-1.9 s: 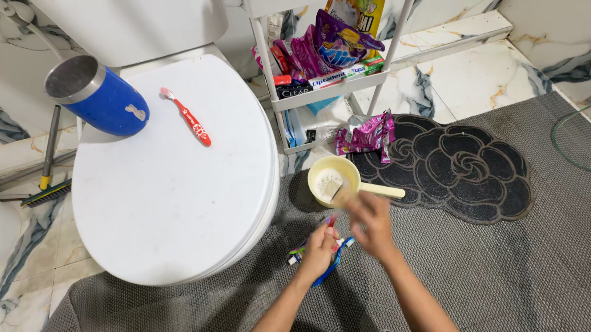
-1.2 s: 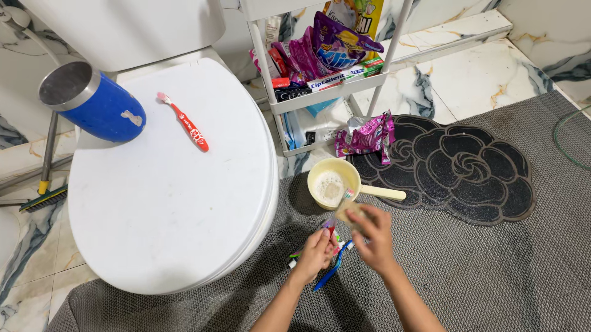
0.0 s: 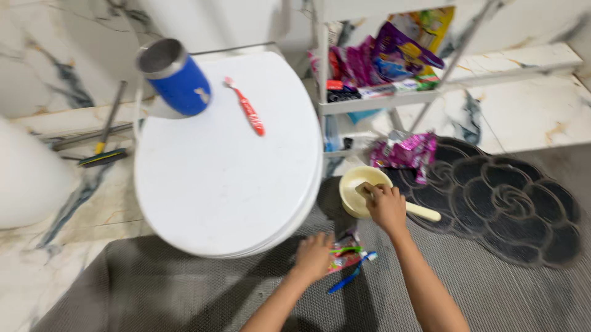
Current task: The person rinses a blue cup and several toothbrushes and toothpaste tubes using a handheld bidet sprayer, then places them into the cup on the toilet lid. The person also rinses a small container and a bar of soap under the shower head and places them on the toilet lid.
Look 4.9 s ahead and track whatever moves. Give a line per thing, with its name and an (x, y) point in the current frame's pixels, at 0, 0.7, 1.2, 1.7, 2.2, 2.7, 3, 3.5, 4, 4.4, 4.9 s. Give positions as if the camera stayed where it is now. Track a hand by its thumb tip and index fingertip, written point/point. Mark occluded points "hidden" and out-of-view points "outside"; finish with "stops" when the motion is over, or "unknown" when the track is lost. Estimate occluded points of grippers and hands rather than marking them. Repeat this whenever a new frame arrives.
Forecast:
blue steel cup: (175, 77) (180, 72) (222, 60) (416, 225) (375, 239) (356, 244) (342, 236) (340, 234) (346, 237) (341, 252) (342, 220)
wooden scrub brush: (365, 190) (362, 192) (371, 192) (395, 229) (426, 278) (428, 291) (418, 284) (405, 275) (352, 251) (353, 226) (339, 261)
dark red toothbrush: (340, 242) (314, 247) stops
small red and white toothpaste tubes: hidden hidden (221, 58) hidden (458, 308) (406, 261) (394, 250) (391, 269) stops
left hand: (333, 258)/(332, 230) (214, 89)/(125, 70) (256, 84)/(178, 45) (411, 256)/(402, 200) (374, 255)/(372, 222) (352, 259)/(365, 241) (349, 255)/(339, 224) (347, 253)/(331, 217) (344, 235)/(338, 220) (332, 234)/(336, 227) (331, 209)/(339, 203)
right hand: (369, 204)/(369, 190) (361, 194)/(367, 184) (376, 197)/(376, 186) (417, 229)/(415, 219) (403, 260)/(407, 248) (351, 255)/(347, 246) (385, 261)/(379, 255) (401, 284)/(408, 261) (361, 258)/(365, 237) (349, 247)/(352, 223) (343, 271)/(341, 252)

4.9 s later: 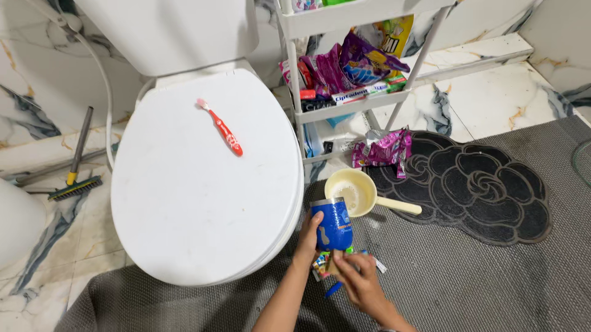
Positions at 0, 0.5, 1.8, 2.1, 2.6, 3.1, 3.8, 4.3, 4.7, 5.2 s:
blue steel cup: (331, 224) (331, 230) (334, 248) (342, 243) (330, 234) (332, 233) (338, 248) (330, 230) (333, 223) (328, 227)
wooden scrub brush: (333, 265) (344, 248) (352, 233) (362, 218) (350, 230) (340, 257) (355, 221) (340, 219) (338, 239) (329, 250)
left hand: (320, 214)/(327, 207) (327, 224)/(329, 212) (316, 232)/(335, 232) (326, 230)/(342, 230) (327, 230)/(316, 214) (326, 236)/(320, 222) (328, 247)/(330, 234) (326, 227)/(322, 215) (329, 227)/(319, 212) (322, 233)/(314, 217)
right hand: (338, 274)/(334, 255) (343, 262)/(342, 242) (359, 243)/(351, 226) (365, 221)/(359, 204) (348, 244)/(354, 224) (343, 261)/(345, 240) (357, 224)/(352, 206) (341, 228)/(344, 209) (341, 249)/(343, 230) (337, 255)/(337, 234)

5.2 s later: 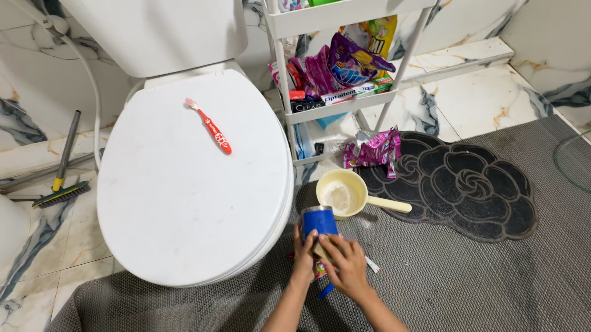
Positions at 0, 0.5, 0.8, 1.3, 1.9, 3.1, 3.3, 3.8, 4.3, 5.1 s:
blue steel cup: (319, 227) (332, 246) (338, 248) (327, 239) (334, 243) (333, 247) (329, 249) (369, 235) (398, 189) outside
wooden scrub brush: (320, 249) (345, 220) (339, 216) (348, 233) (349, 237) (386, 251) (388, 242) (390, 254) hidden hidden
left hand: (314, 232)/(306, 217) (320, 245)/(321, 229) (324, 238)/(335, 239) (316, 231)/(330, 230) (330, 238)/(337, 228) (310, 232)/(325, 227) (306, 233)/(322, 228) (340, 219)/(359, 219) (351, 185)/(384, 177) outside
right hand: (329, 254)/(328, 233) (343, 227)/(341, 208) (337, 226)/(335, 207) (346, 250)/(349, 231) (353, 243)/(355, 224) (390, 257)/(389, 244) (395, 244)/(393, 246) (395, 222)/(388, 203) (412, 196)/(419, 138) outside

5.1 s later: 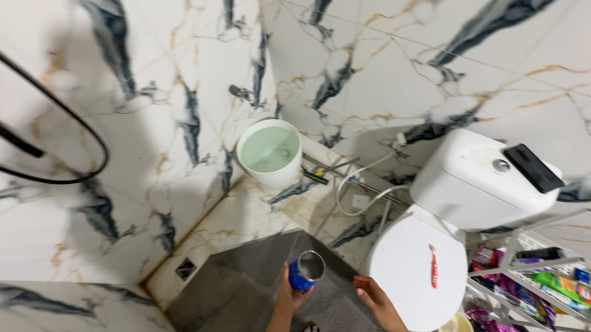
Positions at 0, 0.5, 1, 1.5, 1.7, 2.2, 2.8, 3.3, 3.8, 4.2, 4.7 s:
blue steel cup: (306, 270) (239, 249) (231, 194) (234, 178) (233, 173) (214, 186) (225, 191) (266, 190) (293, 197) (298, 184) (333, 159)
white bidet sprayer: (400, 141) (400, 141) (400, 141) (400, 141) (400, 141) (400, 141) (400, 141) (400, 141) (404, 154) (403, 153) (348, 173)
left hand: (283, 258)/(301, 261) (213, 247)/(236, 245) (207, 191)/(227, 193) (214, 170)/(232, 175) (215, 165)/(232, 169) (195, 176)/(216, 181) (208, 181)/(225, 188) (253, 180)/(265, 186) (282, 188)/(294, 193) (287, 176)/(298, 181) (319, 153)/(335, 163)
right hand: (359, 286)/(356, 279) (327, 250)/(326, 251) (315, 183)/(315, 184) (264, 129)/(266, 129) (255, 109)/(260, 103) (262, 102)/(262, 102) (260, 110)/(263, 109) (335, 166)/(342, 165) (404, 143)/(412, 147) (401, 149)/(413, 146) (353, 180)/(347, 177)

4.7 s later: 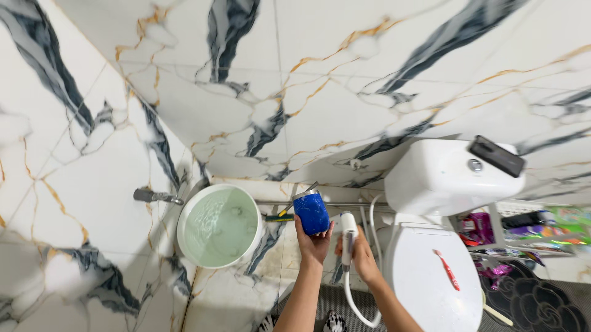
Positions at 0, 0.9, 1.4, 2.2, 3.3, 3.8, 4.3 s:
blue steel cup: (311, 212) (339, 226) (340, 221) (325, 215) (367, 247) (346, 233) (318, 223)
white bidet sprayer: (348, 234) (368, 271) (362, 273) (346, 302) (398, 224) (386, 232) (370, 234)
left hand: (294, 215)/(313, 213) (313, 225)/(342, 217) (322, 224)/(339, 222) (302, 216)/(327, 210) (342, 233)/(364, 229) (316, 224)/(359, 225) (291, 222)/(330, 220)
right hand: (355, 237)/(344, 234) (370, 231)/(352, 258) (376, 238)/(347, 233) (369, 254)/(343, 259) (412, 189)/(391, 193) (370, 238)/(364, 203) (350, 231)/(361, 206)

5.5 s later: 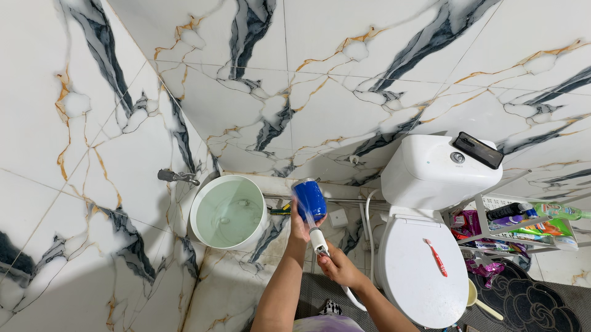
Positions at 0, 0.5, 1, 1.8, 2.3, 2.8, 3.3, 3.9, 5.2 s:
blue steel cup: (309, 200) (302, 207) (301, 206) (299, 212) (294, 212) (293, 212) (287, 210) (291, 215) (302, 223)
white bidet sprayer: (319, 244) (321, 244) (315, 252) (315, 253) (315, 252) (313, 249) (314, 250) (313, 251) (336, 232)
left hand: (292, 192)/(314, 191) (284, 200)/(304, 197) (295, 197)/(306, 196) (282, 206)/(298, 202) (276, 206)/(297, 201) (274, 209)/(297, 202) (268, 208)/(289, 202) (300, 214)/(288, 206) (303, 237)/(293, 207)
right hand: (320, 257)/(312, 248) (321, 254)/(318, 257) (315, 263)/(311, 263) (314, 261)/(313, 266) (313, 261)/(314, 266) (312, 259)/(311, 263) (313, 259)/(312, 263) (312, 259)/(309, 264) (346, 230)/(339, 248)

